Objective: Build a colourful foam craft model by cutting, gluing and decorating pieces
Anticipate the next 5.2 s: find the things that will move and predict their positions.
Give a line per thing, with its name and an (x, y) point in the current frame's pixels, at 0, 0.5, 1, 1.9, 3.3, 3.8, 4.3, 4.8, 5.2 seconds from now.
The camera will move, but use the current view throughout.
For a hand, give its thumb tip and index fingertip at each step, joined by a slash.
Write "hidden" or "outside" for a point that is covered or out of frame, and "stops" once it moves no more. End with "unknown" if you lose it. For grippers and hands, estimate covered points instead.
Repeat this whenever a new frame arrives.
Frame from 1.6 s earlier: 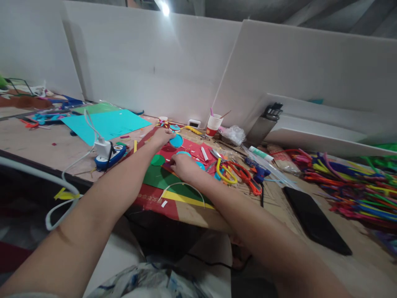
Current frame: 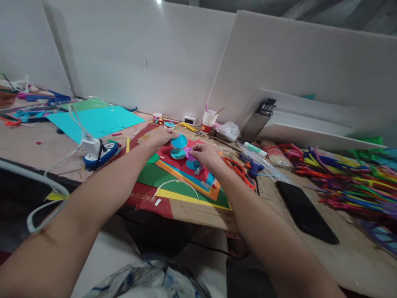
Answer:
teal foam disc model: (179, 142) (179, 146) (180, 147) (181, 147) (186, 147) (194, 149) (191, 153) (191, 152) (188, 150)
small purple foam piece: (189, 153) (190, 153) (190, 151) (199, 142) (202, 140) (207, 141) (205, 143) (205, 142) (198, 145)
left hand: (180, 137)/(173, 139) (180, 141)/(178, 143) (185, 141)/(182, 143) (188, 139)/(185, 141) unknown
right hand: (189, 152)/(190, 154) (190, 153)/(190, 154) (191, 150)/(190, 153) (191, 141)/(191, 142) (190, 144)/(195, 145) (198, 144)/(200, 146) (192, 148)/(195, 150) (193, 146)/(195, 147) (199, 146)/(194, 149)

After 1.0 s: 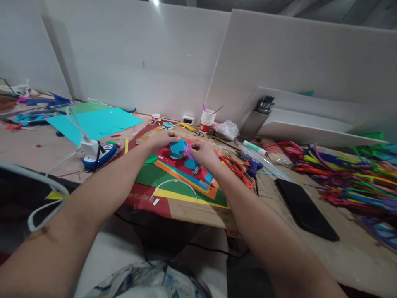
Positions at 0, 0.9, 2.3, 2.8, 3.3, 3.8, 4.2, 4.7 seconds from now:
teal foam disc model: (179, 147) (179, 147) (184, 147) (192, 148) (189, 152) (189, 152) (186, 150) (184, 149)
small purple foam piece: (188, 151) (197, 141) (199, 140) (205, 140) (202, 143) (202, 142) (196, 144) (194, 145)
right hand: (189, 150)/(189, 153) (189, 141)/(190, 142) (188, 143)/(193, 145) (196, 144)/(198, 146) (190, 148)/(194, 150) (191, 146)/(193, 147) (197, 146)/(192, 148) (194, 145)/(188, 144)

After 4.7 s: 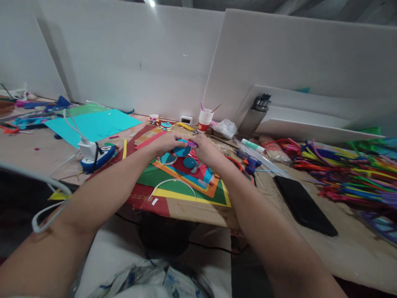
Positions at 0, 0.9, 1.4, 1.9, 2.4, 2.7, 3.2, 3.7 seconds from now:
teal foam disc model: (182, 149) (176, 135) (185, 143) (188, 146) (180, 138) stops
small purple foam piece: (192, 144) (183, 125) (193, 134) (198, 136) (191, 153) (188, 161) stops
blue hot glue gun: (251, 164) (251, 164) (251, 164) (251, 164) (251, 164) (251, 164) (251, 164) (246, 158)
left hand: (190, 146)/(187, 147) (180, 127)/(176, 131) (191, 137)/(188, 140) (193, 143)/(194, 143) (183, 137)/(181, 137) stops
right hand: (192, 144)/(186, 144) (191, 155)/(184, 152) (193, 136)/(191, 137) (195, 137)/(193, 139) (192, 154)/(191, 157) (205, 138)/(204, 141) (244, 147)/(243, 151) (243, 160)/(248, 159)

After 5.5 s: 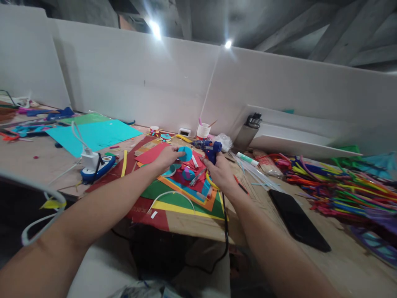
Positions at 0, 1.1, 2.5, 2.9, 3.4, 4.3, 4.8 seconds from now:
teal foam disc model: (185, 154) (184, 151) (185, 152) (184, 151) (182, 147) (178, 143) (180, 147)
blue hot glue gun: (211, 150) (208, 151) (207, 152) (206, 152) (224, 147) (245, 175) (245, 175)
left hand: (189, 153)/(187, 154) (187, 150)/(186, 150) (187, 151)/(186, 150) (188, 150)/(186, 148) (185, 147)/(183, 143) (179, 143)/(178, 140) (182, 146)/(181, 143)
right hand: (204, 158)/(204, 154) (203, 159)/(202, 150) (202, 160)/(201, 151) (203, 160)/(201, 152) (218, 156)/(220, 148) (194, 168)/(194, 170) (191, 172)/(188, 168)

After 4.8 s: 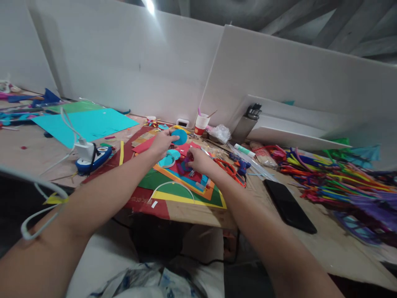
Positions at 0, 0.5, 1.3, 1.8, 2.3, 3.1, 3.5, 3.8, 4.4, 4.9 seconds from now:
teal foam disc model: (179, 137) (188, 147) (192, 152) (192, 153) stops
small purple foam piece: (187, 163) (200, 148) (199, 147) (198, 147) (198, 147) (198, 143) stops
left hand: (181, 137)/(179, 134) (190, 147)/(190, 143) (194, 153)/(196, 147) (198, 150)/(196, 149) (196, 150)/(195, 150) (194, 148)/(193, 149) stops
right hand: (189, 163)/(187, 160) (202, 142)/(204, 143) (199, 143)/(201, 144) (198, 143)/(200, 144) (198, 143)/(200, 144) (194, 146)/(197, 150) stops

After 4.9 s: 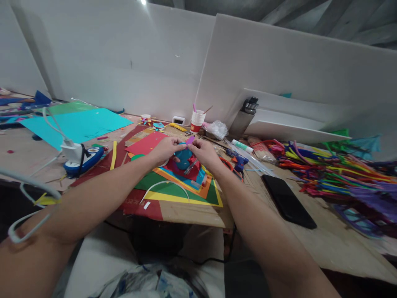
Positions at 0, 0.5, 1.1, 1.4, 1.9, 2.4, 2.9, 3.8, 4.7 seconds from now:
teal foam disc model: (184, 152) (186, 149) (184, 151) (184, 151) (177, 139) (176, 141) (179, 148) (183, 152) (184, 153)
small purple foam piece: (190, 141) (189, 137) (189, 136) (185, 137) (176, 125) (180, 128) (182, 134) (186, 139) (187, 140)
teal patterned pen: hidden hidden (192, 166) (192, 166) (192, 166) (195, 158) (221, 134) (206, 148) (206, 149)
left hand: (188, 146)/(185, 147) (191, 142)/(194, 139) (188, 138)/(189, 142) (189, 144)/(188, 144) (179, 131)/(177, 130) (182, 133)/(179, 132) (186, 140)/(183, 138) (191, 144)/(191, 141) (191, 145)/(192, 140)
right hand: (188, 144)/(190, 149) (186, 146)/(183, 141) (186, 147)/(190, 147) (191, 140)/(195, 142) (200, 156)/(193, 155) (197, 159)/(192, 161) (200, 132)/(202, 132) (190, 139)/(194, 139) (189, 140)/(194, 140)

